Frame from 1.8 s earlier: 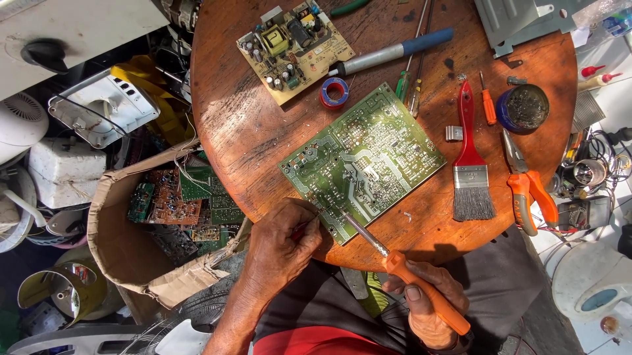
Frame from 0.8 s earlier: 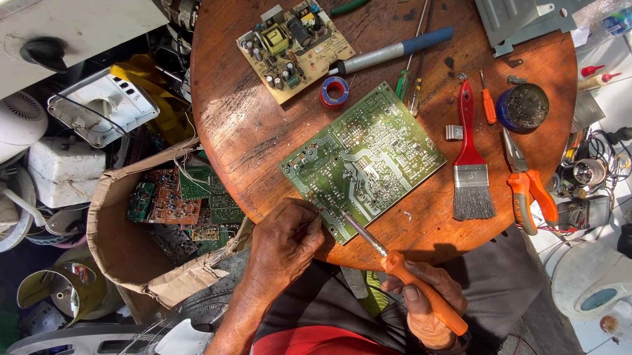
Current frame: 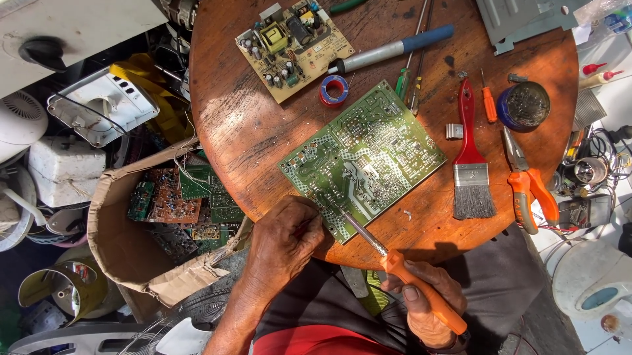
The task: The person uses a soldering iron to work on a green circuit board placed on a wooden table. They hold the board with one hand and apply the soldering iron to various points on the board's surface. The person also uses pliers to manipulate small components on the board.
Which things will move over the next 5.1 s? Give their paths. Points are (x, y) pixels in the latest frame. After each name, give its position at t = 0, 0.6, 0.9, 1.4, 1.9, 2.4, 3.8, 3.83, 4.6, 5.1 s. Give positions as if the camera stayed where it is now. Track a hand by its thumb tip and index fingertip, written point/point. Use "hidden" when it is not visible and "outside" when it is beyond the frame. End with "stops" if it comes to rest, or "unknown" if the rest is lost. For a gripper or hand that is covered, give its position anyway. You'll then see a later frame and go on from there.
left hand: (318, 219)/(316, 223) (320, 218)/(320, 222) (321, 220)/(319, 222) (321, 221)/(319, 224) (319, 221)/(317, 224) (320, 222)/(318, 227) (326, 207)/(319, 200) stops
right hand: (404, 289)/(405, 263) (405, 291)/(408, 266) (404, 291)/(409, 266) (402, 293)/(405, 277) (401, 293)/(405, 276) (405, 293)/(408, 276) (409, 280)/(415, 258) (409, 279)/(415, 258) (405, 276)/(409, 254) (405, 276)/(410, 251)

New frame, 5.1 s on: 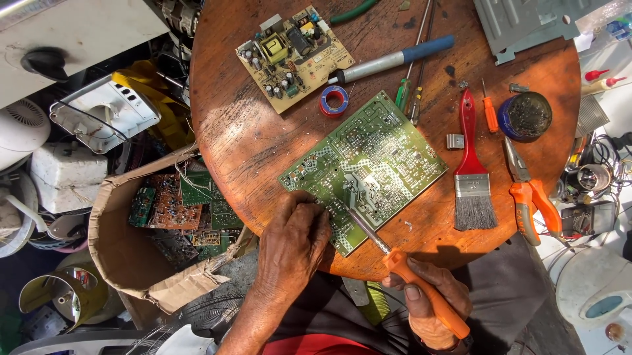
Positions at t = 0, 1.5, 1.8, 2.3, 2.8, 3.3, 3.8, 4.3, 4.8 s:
right hand: (406, 288)/(411, 262) (403, 290)/(407, 269) (403, 289)/(407, 268) (404, 292)/(410, 267) (406, 284)/(408, 267) (405, 285)/(418, 264) (407, 281)/(415, 264) (406, 281)/(414, 263) (412, 276)/(420, 259)

